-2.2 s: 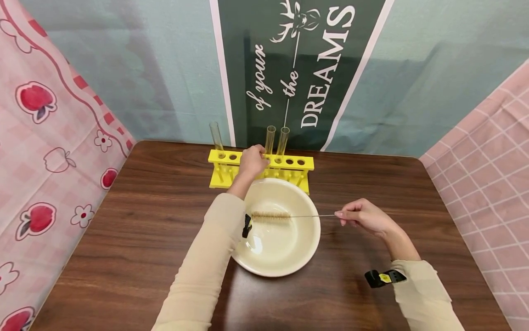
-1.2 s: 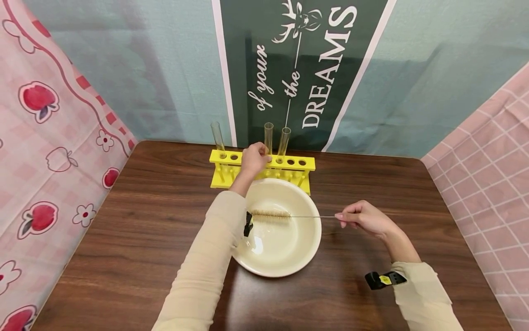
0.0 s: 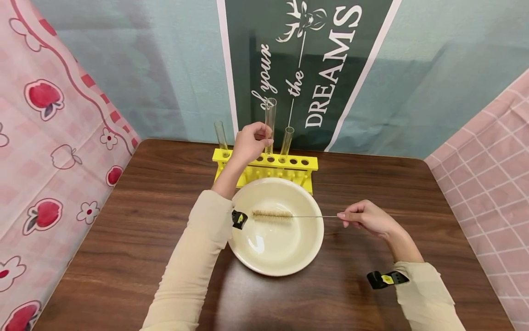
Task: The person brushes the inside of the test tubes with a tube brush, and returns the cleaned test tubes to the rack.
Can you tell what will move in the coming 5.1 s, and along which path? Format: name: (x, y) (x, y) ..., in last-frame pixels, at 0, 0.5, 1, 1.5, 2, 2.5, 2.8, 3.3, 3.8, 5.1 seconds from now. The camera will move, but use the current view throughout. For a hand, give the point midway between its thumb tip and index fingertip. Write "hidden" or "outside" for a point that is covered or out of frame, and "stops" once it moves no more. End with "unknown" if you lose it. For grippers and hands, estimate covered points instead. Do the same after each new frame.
wire tube brush with tan bristles: (293, 216) (293, 217) (294, 216) (301, 214) (305, 206) (304, 208) (305, 206) (303, 205) (298, 209) (294, 206)
clear glass test tube: (269, 127) (262, 135) (243, 173) (230, 192) (231, 199) (231, 202) (231, 201) (230, 200) (231, 205) (240, 202)
left hand: (276, 138) (262, 148) (231, 179) (218, 196) (214, 200) (216, 203) (216, 204) (216, 204) (216, 206) (223, 206)
right hand: (348, 222) (348, 222) (348, 220) (360, 220) (368, 216) (366, 215) (366, 215) (364, 215) (360, 215) (351, 211)

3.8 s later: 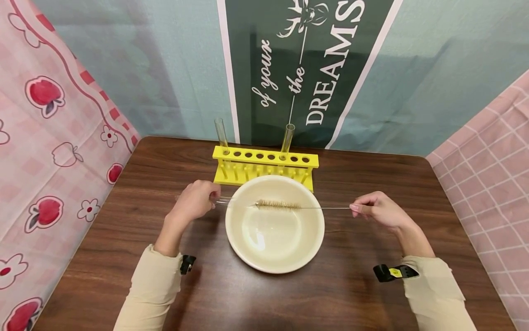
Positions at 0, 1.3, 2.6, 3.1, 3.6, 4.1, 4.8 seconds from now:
wire tube brush with tan bristles: (299, 207) (295, 203) (263, 198) (260, 199) (260, 200) (264, 199) (271, 198)
clear glass test tube: (232, 202) (241, 200) (260, 197) (264, 199) (265, 200) (266, 200) (261, 199)
left hand: (217, 204) (224, 203) (243, 194) (246, 195) (250, 200) (253, 200) (247, 199)
right hand: (361, 213) (352, 208) (314, 206) (309, 208) (312, 210) (318, 208) (324, 207)

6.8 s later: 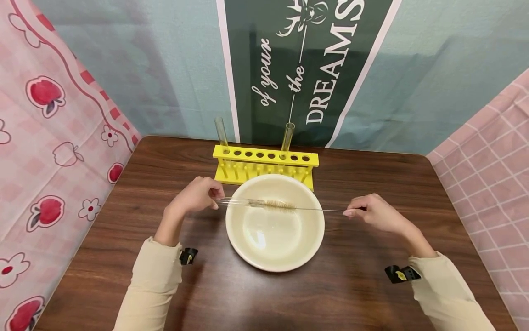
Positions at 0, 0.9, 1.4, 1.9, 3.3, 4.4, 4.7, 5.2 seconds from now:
wire tube brush with tan bristles: (295, 208) (297, 205) (299, 205) (289, 206) (257, 201) (271, 201) (274, 202) (279, 203)
clear glass test tube: (236, 201) (234, 202) (233, 203) (237, 200) (257, 201) (255, 201) (251, 201) (246, 201)
left hand: (223, 205) (220, 207) (219, 208) (222, 203) (245, 203) (240, 200) (235, 200) (229, 202)
right hand: (353, 219) (355, 212) (357, 209) (346, 214) (308, 210) (322, 208) (330, 208) (340, 209)

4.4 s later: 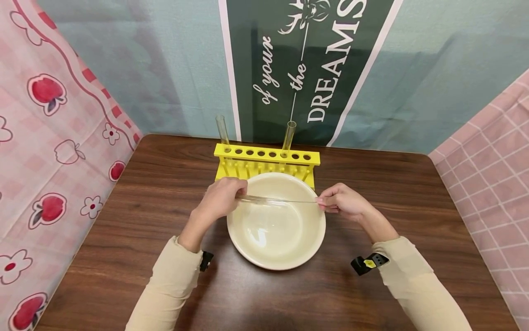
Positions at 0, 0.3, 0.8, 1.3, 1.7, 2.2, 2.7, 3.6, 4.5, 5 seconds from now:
wire tube brush with tan bristles: (272, 200) (275, 200) (280, 202) (289, 203) (301, 203) (306, 206) (304, 207) (296, 207) (275, 204) (260, 205)
clear glass test tube: (256, 200) (252, 199) (247, 200) (242, 200) (232, 199) (232, 199) (234, 202) (240, 202) (252, 200) (261, 204)
left hand: (241, 198) (236, 199) (230, 201) (226, 203) (215, 202) (215, 204) (218, 207) (224, 206) (235, 203) (247, 204)
right hand: (323, 207) (331, 206) (341, 207) (352, 208) (367, 210) (371, 213) (367, 215) (355, 214) (325, 213) (311, 217)

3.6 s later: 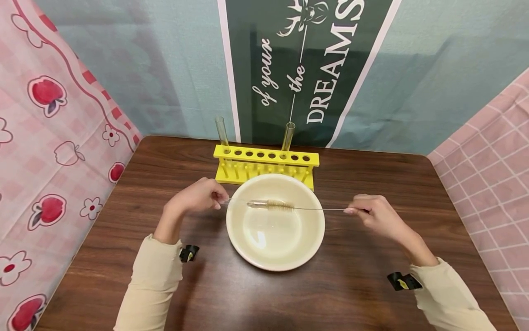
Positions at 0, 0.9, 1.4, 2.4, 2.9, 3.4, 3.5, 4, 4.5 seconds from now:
wire tube brush with tan bristles: (295, 208) (274, 205) (259, 206) (265, 202) (270, 203) (277, 203) (278, 202) (290, 202) (327, 209)
clear glass test tube: (240, 203) (251, 201) (260, 205) (262, 202) (260, 201) (255, 200) (253, 199) (242, 196) (207, 186)
left hand: (223, 207) (235, 204) (247, 205) (252, 202) (249, 202) (243, 200) (241, 199) (226, 196) (193, 190)
right hand: (354, 214) (324, 214) (310, 218) (320, 213) (325, 213) (336, 212) (338, 211) (352, 212) (391, 223)

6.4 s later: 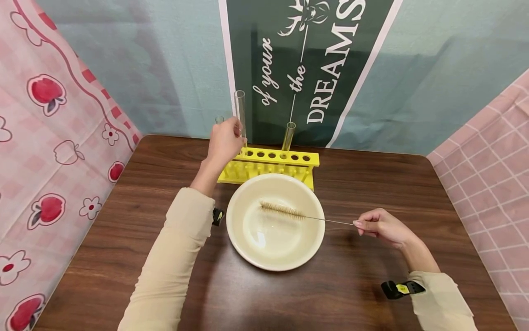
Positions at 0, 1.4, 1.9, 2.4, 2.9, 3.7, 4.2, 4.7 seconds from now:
clear glass test tube: (242, 120) (248, 143) stops
left hand: (247, 133) (253, 151) (254, 153) (260, 163) (286, 153) (291, 149) stops

